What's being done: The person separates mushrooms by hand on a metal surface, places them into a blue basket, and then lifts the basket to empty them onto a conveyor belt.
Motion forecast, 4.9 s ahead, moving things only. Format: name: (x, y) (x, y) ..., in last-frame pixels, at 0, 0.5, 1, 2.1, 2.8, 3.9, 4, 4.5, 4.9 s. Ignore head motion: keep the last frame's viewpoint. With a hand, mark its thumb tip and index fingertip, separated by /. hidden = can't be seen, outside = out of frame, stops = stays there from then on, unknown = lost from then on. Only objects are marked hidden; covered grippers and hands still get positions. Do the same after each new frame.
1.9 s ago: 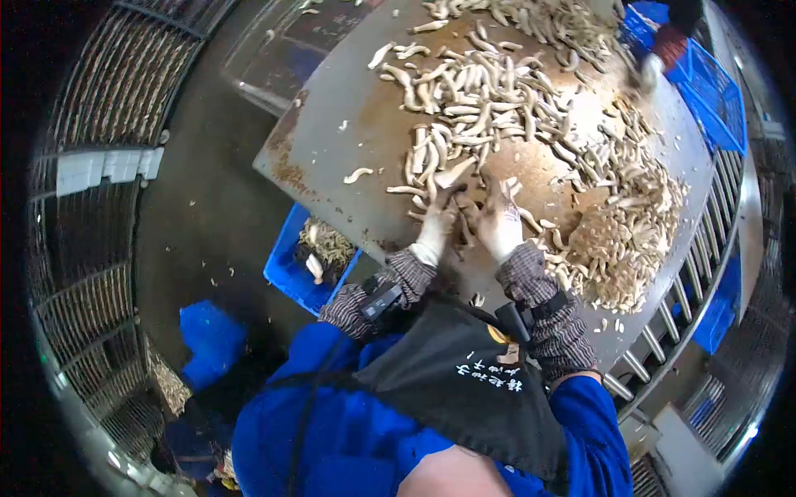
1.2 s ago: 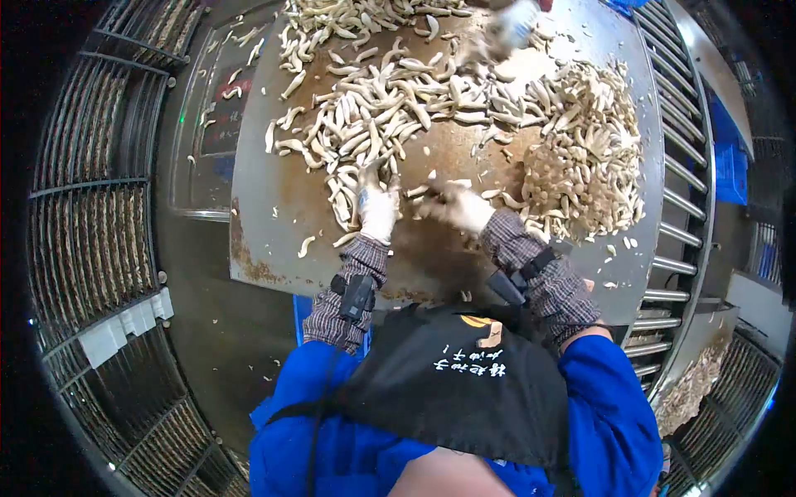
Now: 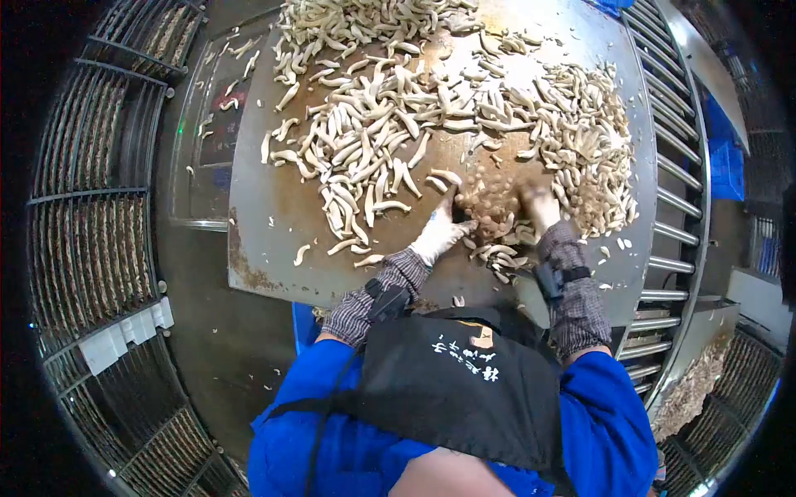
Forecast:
brown-capped mushroom cluster: (489, 204) (431, 229) (445, 272) (445, 272) (445, 272) (445, 272) (445, 272) (436, 246) (429, 248)
left hand: (477, 223)/(458, 186) (422, 228)/(431, 198) (427, 186)/(415, 160) (390, 182)/(397, 180) (353, 198)/(363, 192) (380, 260)/(378, 247) (407, 276)/(401, 257) (400, 227)/(414, 234) (407, 225)/(415, 232)
right hand: (524, 178)/(519, 178) (489, 185)/(478, 182) (435, 175)/(436, 154) (414, 173)/(415, 164) (396, 182)/(398, 166) (367, 273)/(355, 250) (428, 229)/(428, 212) (451, 212)/(446, 210) (444, 205)/(438, 199)

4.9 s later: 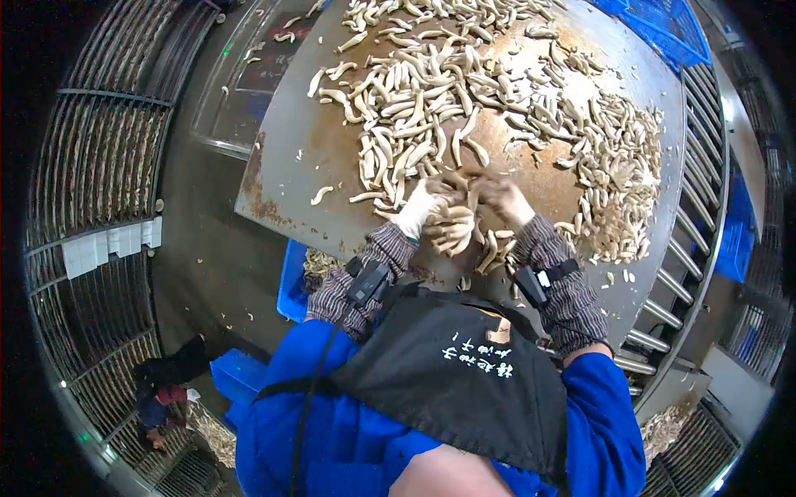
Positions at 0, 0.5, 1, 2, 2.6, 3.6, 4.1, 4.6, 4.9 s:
brown-capped mushroom cluster: (451, 224) (460, 211) (477, 166) (453, 174) (433, 160) hidden hidden hidden hidden
pile of loose mushrooms: (410, 109) (410, 109) (410, 109) (410, 109) (410, 109) (410, 109) (410, 109) (449, 123) (462, 121)
left hand: (443, 191)/(450, 198) (457, 177)/(459, 187) (453, 162)/(468, 151) (461, 179)/(456, 163) (453, 166)/(445, 149) (466, 157)/(460, 148) (489, 133)/(485, 122) (482, 70)/(471, 40) (487, 63)/(478, 57)
right hand: (485, 181)/(479, 175) (487, 171)/(490, 163) (475, 191)/(478, 177) (482, 189)/(481, 176) (497, 178)/(494, 174) (493, 156)/(490, 154) (487, 132)/(495, 134) (546, 129)/(561, 114) (545, 138)/(556, 114)

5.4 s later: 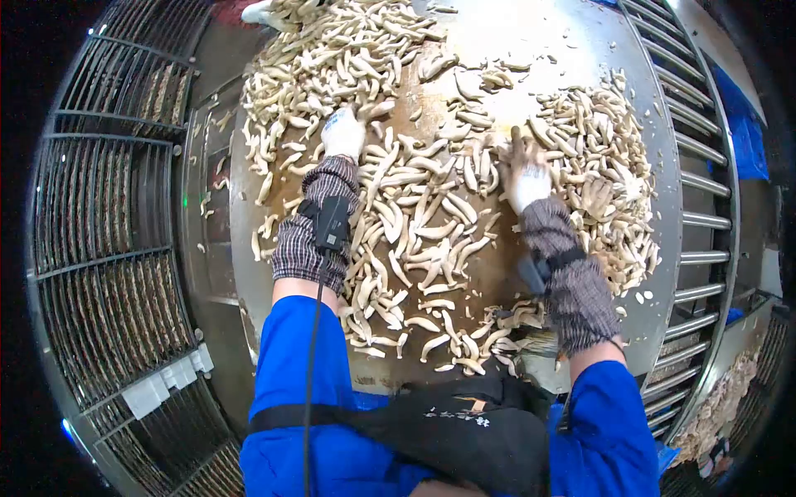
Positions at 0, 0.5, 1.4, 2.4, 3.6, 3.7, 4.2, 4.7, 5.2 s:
blue plastic basket: hidden hidden (684, 425) (732, 331) (656, 315) stops
pile of loose mushrooms: (408, 217) (369, 239) (370, 227) (464, 219) hidden hidden hidden hidden hidden
mushroom root clump: hidden hidden hidden hidden hidden hidden hidden (685, 322) (668, 332)
heap of mushroom clusters: hidden hidden (686, 426) (734, 335) (661, 318) stops
left hand: (357, 121)/(349, 109) (257, 351)/(263, 354) (439, 318)/(438, 299) (607, 223)/(601, 182) (673, 300)/(689, 273) (682, 306)/(697, 277) (674, 337)/(685, 316) (682, 334)/(691, 321) (666, 346)/(678, 323)
right hand: (504, 162)/(516, 133) (438, 187)/(435, 170) (388, 246)/(392, 236) (680, 372)/(695, 367) (655, 357)/(677, 332) (657, 366)/(673, 343) (659, 380)/(668, 364) (656, 348)/(658, 333) (614, 370)/(615, 365)

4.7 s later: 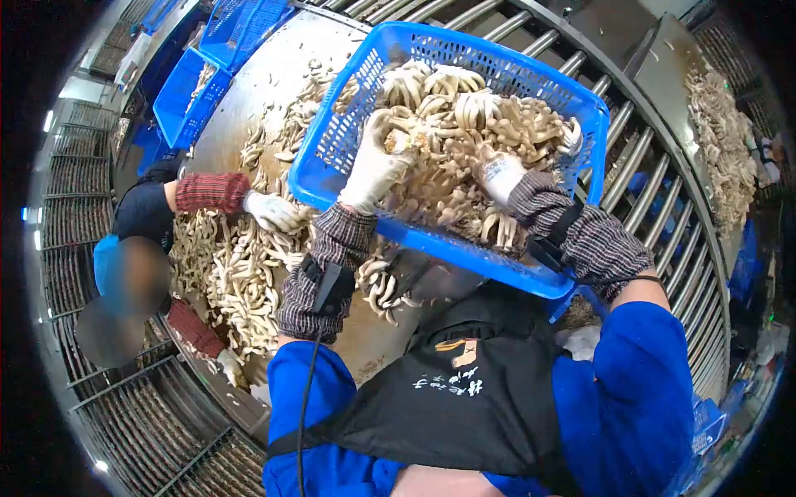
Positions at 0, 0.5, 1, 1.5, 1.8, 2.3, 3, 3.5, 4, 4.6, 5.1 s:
mushroom root clump: (399, 143) (395, 166) (564, 262) (620, 385) (633, 399) hidden hidden hidden hidden hidden hidden
handful of mushroom scraps: hidden hidden (590, 292) (607, 394) (614, 402) hidden hidden hidden hidden hidden hidden
left hand: (416, 149)/(411, 132) (408, 174)/(399, 150) (572, 267)/(575, 243) (624, 392)/(620, 390) (629, 406)/(622, 400) (589, 301)/(590, 291) (512, 188)/(514, 182) (502, 211)/(506, 207) (514, 238)/(516, 233) (468, 193)/(476, 183) (467, 172)/(476, 171)
right hand: (491, 172)/(482, 160) (472, 227)/(477, 222) (603, 281)/(592, 273) (613, 393)/(611, 384) (617, 404)/(615, 400) (586, 320)/(586, 312) (518, 237)/(520, 235) (547, 185)/(550, 185) (528, 200)/(528, 188) (505, 179)/(503, 174) (535, 221)/(529, 208)

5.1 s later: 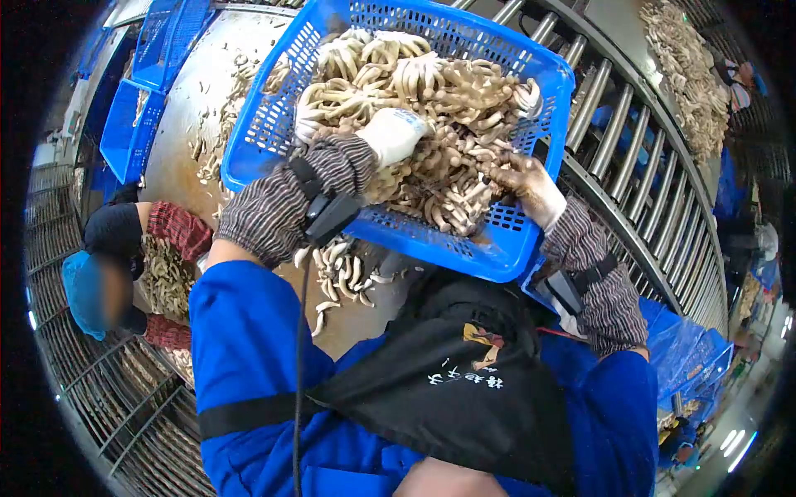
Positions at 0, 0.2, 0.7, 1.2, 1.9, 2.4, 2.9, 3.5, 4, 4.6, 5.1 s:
blue plastic basket: (402, 134) (402, 134) (402, 134) (402, 134) (402, 134) (402, 134) (402, 134) (371, 60) (434, 106) (442, 32) outside
handful of mushroom scraps: (507, 171) (478, 197) (434, 199) (467, 197) (514, 195) (555, 228) (622, 327) hidden hidden hidden hidden
heap of mushroom clusters: (414, 127) (414, 127) (414, 127) (414, 127) (414, 127) (414, 127) (414, 127) (378, 59) (430, 114) (448, 44) (334, 57)
left hand: (409, 135)/(419, 131) (409, 144)/(434, 117) (377, 131)/(385, 113) (343, 104)/(359, 97) (348, 78)/(347, 73) (597, 244)/(604, 229) (619, 318)/(624, 301) (477, 200)/(452, 178) (498, 302)/(490, 278) (464, 177)/(465, 160) (309, 168)/(302, 144)
right hand: (493, 174)/(484, 161) (477, 185)/(467, 173) (427, 178)/(415, 176) (418, 194)/(416, 188) (522, 171)/(501, 164) (599, 233)/(588, 218) (600, 326)/(603, 320) (599, 208)/(596, 199) (575, 126)/(558, 123) (551, 77)/(545, 67) (422, 88)/(404, 75)

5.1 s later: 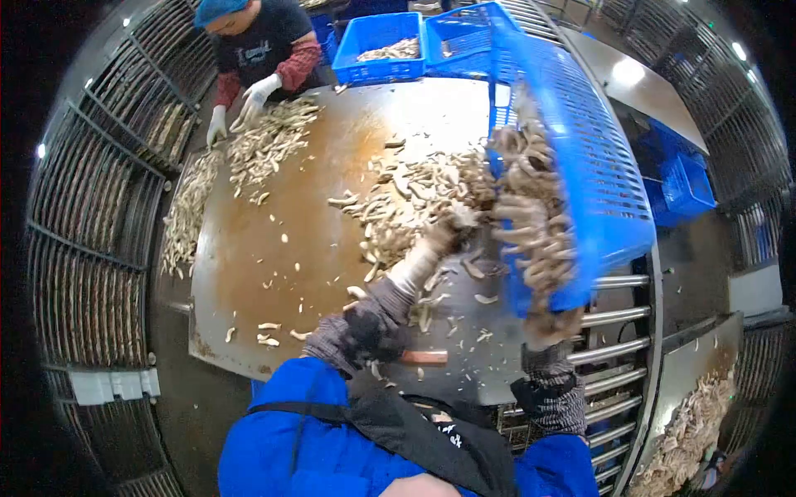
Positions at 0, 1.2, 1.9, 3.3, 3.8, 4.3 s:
blue plastic basket: (572, 174) (604, 380) outside hidden hidden hidden
heap of mushroom clusters: (532, 211) (416, 225) stops
left hand: (447, 244)/(458, 228) outside (438, 496)/(450, 485) (429, 469)/(429, 455) (339, 316)/(347, 304) (371, 211)/(368, 191)
right hand: (558, 289)/(558, 270) (522, 496)/(539, 489) outside (474, 461)/(471, 456) (389, 369)/(395, 358) (381, 181)/(397, 176)

